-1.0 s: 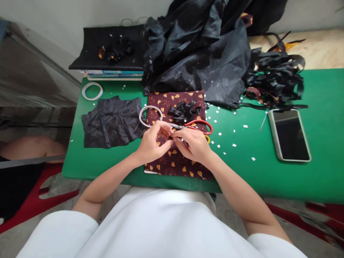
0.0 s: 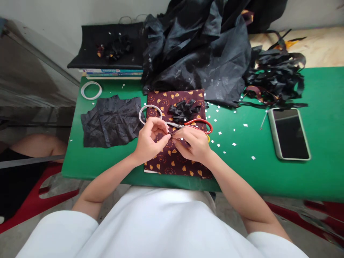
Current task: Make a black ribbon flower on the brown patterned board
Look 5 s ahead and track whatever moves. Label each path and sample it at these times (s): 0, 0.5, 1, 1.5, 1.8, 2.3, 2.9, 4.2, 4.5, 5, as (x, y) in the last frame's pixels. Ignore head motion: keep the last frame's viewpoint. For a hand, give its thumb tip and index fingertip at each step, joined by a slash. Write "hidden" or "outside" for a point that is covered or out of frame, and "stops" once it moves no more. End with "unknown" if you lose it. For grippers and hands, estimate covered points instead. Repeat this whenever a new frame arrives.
left hand: (171, 135)/(164, 128) (172, 136)/(166, 128) (172, 135)/(170, 135) (172, 133)/(169, 136) stops
right hand: (175, 139)/(174, 141) (174, 136)/(173, 136) (176, 132)/(177, 133) (173, 134)/(174, 134) (172, 135)/(173, 135) (172, 137)/(172, 136) stops

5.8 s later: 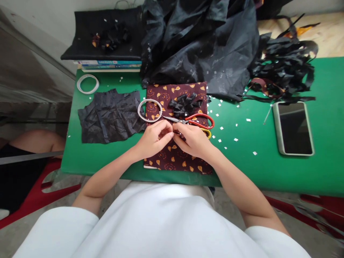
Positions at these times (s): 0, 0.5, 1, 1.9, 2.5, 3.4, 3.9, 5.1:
left hand: (173, 133)/(170, 135) (173, 133)/(170, 135) (173, 136)/(168, 137) (171, 133)/(170, 134) (171, 129)/(169, 131) (171, 131)/(168, 133) (170, 133)/(168, 135) (174, 130)/(166, 128)

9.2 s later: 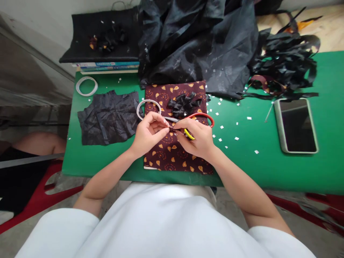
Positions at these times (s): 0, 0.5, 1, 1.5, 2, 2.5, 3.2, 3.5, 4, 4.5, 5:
small black ribbon piece: (171, 128) (171, 129) (171, 129) (173, 127) (172, 128) (179, 122) (179, 124) (173, 126) (172, 129) (170, 129) (168, 130)
right hand: (178, 130)/(174, 131) (175, 131)/(174, 132) (175, 131)/(170, 131) (176, 129)/(177, 128) (173, 130)/(176, 129) (178, 124)/(180, 121) (180, 122)/(181, 119) (174, 126)/(177, 125) (172, 128)/(176, 127) (169, 131)/(176, 129) (169, 132)/(173, 133)

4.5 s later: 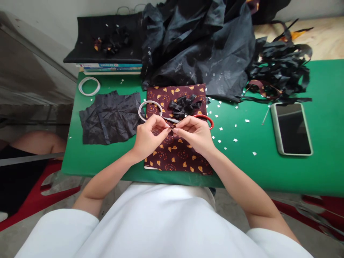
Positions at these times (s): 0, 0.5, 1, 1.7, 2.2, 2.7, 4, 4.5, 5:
small black ribbon piece: (172, 129) (170, 130) (172, 132) (188, 103) (186, 109) stops
left hand: (170, 128)/(165, 127) (168, 128)/(163, 127) (171, 130)/(166, 127) (190, 102)/(178, 98) (184, 108)/(181, 108) (185, 110)/(180, 109) (183, 108)/(180, 105) (185, 106)/(184, 110) (185, 108)/(184, 110)
right hand: (171, 131)/(178, 129) (171, 132)/(174, 133) (171, 133)/(179, 129) (187, 102)/(189, 106) (188, 104)/(190, 110) (187, 107)/(189, 111) (188, 108)/(190, 110) (190, 104)/(190, 109) (188, 107)/(189, 110)

